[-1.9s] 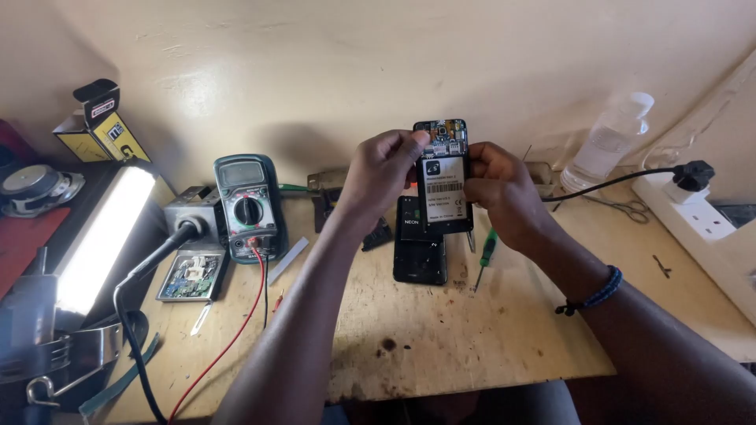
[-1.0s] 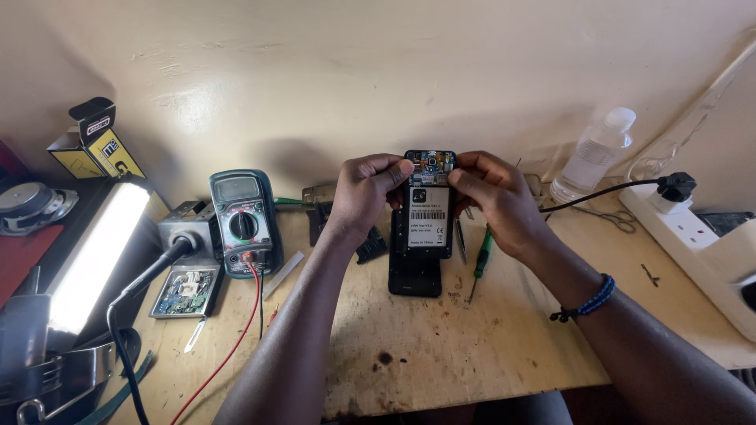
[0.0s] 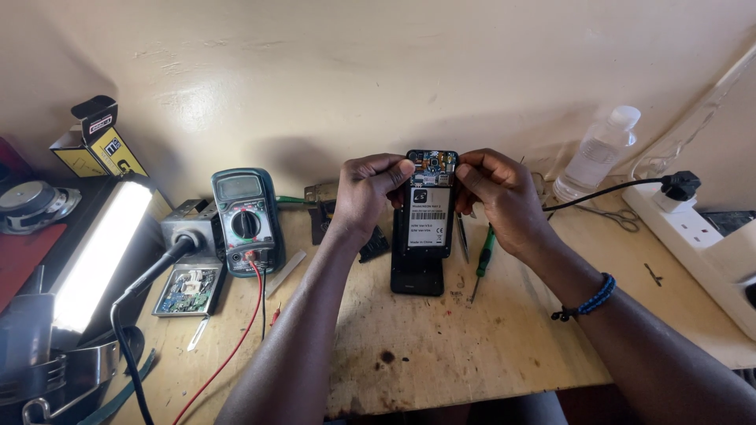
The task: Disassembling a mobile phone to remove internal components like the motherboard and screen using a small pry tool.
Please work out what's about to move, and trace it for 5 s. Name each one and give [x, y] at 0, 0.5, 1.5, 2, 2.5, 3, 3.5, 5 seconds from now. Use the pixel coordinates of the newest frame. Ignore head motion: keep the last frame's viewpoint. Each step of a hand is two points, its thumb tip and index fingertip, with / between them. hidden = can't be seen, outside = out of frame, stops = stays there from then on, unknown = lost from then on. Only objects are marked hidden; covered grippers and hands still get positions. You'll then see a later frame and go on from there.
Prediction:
opened phone with exposed motherboard: [430, 202] [436, 199] [453, 175] [453, 170] [453, 173] [454, 177] [426, 155] [440, 166]
metal tweezers: [463, 235] [463, 235] [463, 235] [463, 235] [463, 235] [463, 235] [463, 235] [462, 167]
left hand: [410, 162]/[416, 166] [418, 161]/[422, 165] [437, 193]/[439, 142] [437, 186]/[442, 138] [435, 186]/[444, 140] [432, 182]/[438, 138] [399, 160]/[389, 109] [411, 168]/[417, 139]
right hand: [459, 168]/[450, 167] [465, 165]/[455, 164] [444, 186]/[440, 180] [444, 188]/[442, 182] [443, 184]/[439, 177] [452, 177]/[444, 175] [471, 183]/[473, 182] [468, 168]/[473, 157]

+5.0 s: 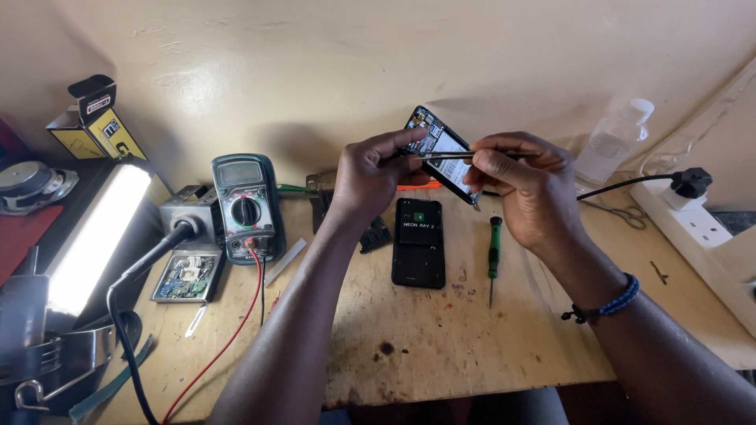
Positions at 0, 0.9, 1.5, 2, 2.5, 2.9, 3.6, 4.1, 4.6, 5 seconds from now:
opened phone with exposed motherboard: [445, 156] [443, 152] [446, 152] [448, 153] [447, 152] [449, 152] [450, 155] [451, 167] [450, 174] [446, 173]
metal tweezers: [470, 155] [471, 169] [453, 177] [454, 178] [453, 177] [455, 178] [455, 178] [491, 149] [486, 159] [483, 161]
left hand: [415, 158]/[422, 128] [422, 157]/[425, 128] [420, 160]/[428, 132] [422, 164]/[430, 135] [422, 162]/[430, 133] [422, 165]/[432, 136] [422, 162]/[434, 144] [419, 161]/[431, 145] [416, 161]/[429, 146] [423, 152]/[423, 142]
right hand: [475, 158]/[480, 148] [458, 169]/[449, 156] [447, 179]/[441, 166] [448, 179]/[440, 165] [445, 176]/[438, 164] [446, 175]/[437, 164] [447, 176]/[439, 166] [482, 152]/[476, 142] [470, 161]/[460, 156] [464, 166]/[457, 161]

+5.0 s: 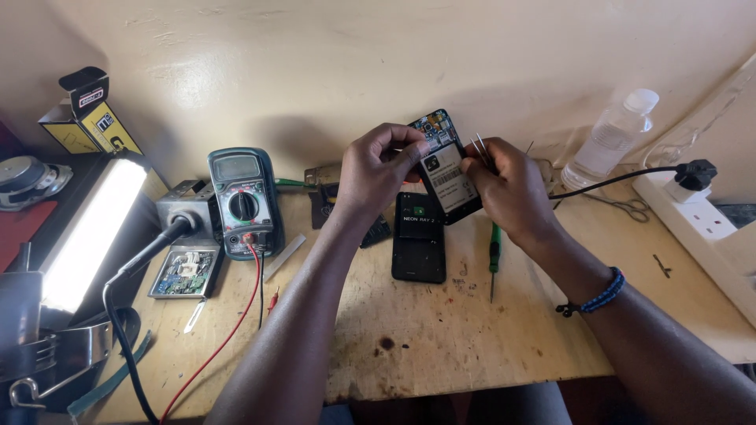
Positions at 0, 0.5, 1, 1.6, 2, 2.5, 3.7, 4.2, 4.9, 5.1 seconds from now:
opened phone with exposed motherboard: [446, 166] [440, 163] [438, 159] [435, 162] [433, 171] [443, 188] [440, 187] [440, 187] [427, 176] [420, 172]
metal tweezers: [484, 153] [484, 156] [486, 154] [481, 156] [483, 153] [497, 148] [473, 227] [463, 236] stops
left hand: [422, 145]/[423, 135] [414, 135]/[402, 124] [398, 131]/[399, 122] [400, 136]/[396, 121] [405, 138]/[408, 113] [421, 151]/[426, 125] [418, 152]/[423, 126] [419, 152]/[424, 126] [398, 139]/[404, 117] [390, 136]/[393, 112]
right hand: [465, 159]/[457, 154] [457, 162]/[454, 158] [456, 159]/[454, 154] [455, 160]/[452, 156] [462, 154]/[454, 158] [476, 139]/[459, 154] [457, 191]/[443, 166] [469, 162]/[449, 155] [474, 170]/[468, 170] [474, 187]/[472, 187]

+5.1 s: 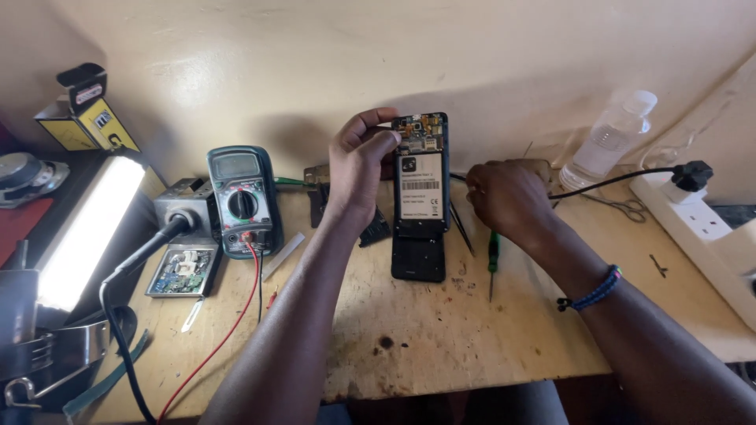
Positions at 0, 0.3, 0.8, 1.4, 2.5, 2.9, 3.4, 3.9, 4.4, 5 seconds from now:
opened phone with exposed motherboard: [422, 172] [428, 174] [431, 170] [432, 168] [441, 184] stops
small thin metal pry tool: [458, 176] hidden hidden hidden hidden [459, 159] [457, 167] stops
left hand: [391, 136]/[395, 112] [397, 141]/[397, 117] [401, 139]/[399, 114] [400, 135]/[397, 111] [425, 135]/[426, 132] [428, 136]/[426, 140] [430, 143]/[427, 145] stops
right hand: [475, 187]/[472, 187] [469, 192]/[463, 195] [466, 193]/[461, 192] [457, 168]/[451, 157] [450, 183]/[442, 172] [465, 161]/[462, 156] [454, 173]/[455, 155] [459, 163]/[452, 156] stops

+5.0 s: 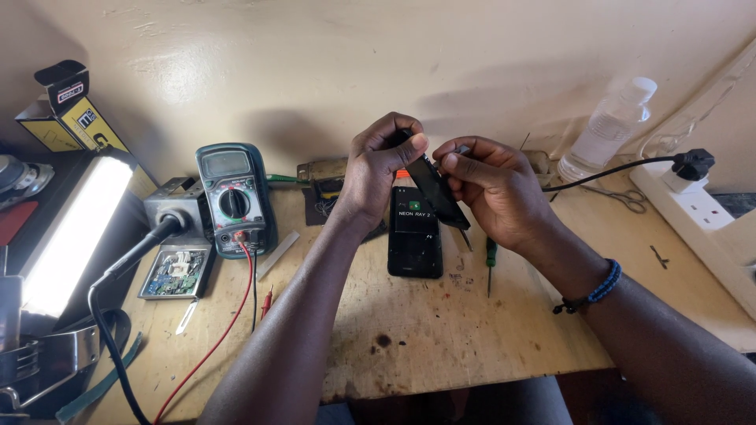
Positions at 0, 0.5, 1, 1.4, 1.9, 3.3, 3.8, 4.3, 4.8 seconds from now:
small thin metal pry tool: [448, 157] [448, 157] [448, 158] [448, 159] [446, 162] [446, 161] [441, 167] [442, 168] [440, 174]
left hand: [427, 136]/[423, 138] [428, 136]/[424, 140] [429, 138]/[424, 141] [428, 138]/[425, 141] [432, 142]/[428, 144] [436, 145]/[430, 149] stops

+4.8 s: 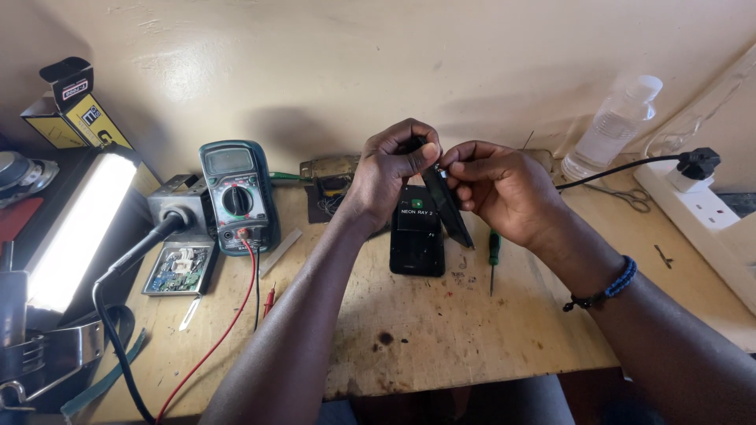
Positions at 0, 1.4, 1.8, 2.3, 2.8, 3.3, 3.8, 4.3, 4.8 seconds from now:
left hand: [441, 145]/[437, 148] [441, 144]/[437, 148] [440, 141]/[438, 144] [440, 142]/[437, 146] [441, 142]/[437, 146] [443, 146]/[441, 149] [445, 147]/[443, 150] [449, 150]/[447, 152] [434, 128]/[445, 148]

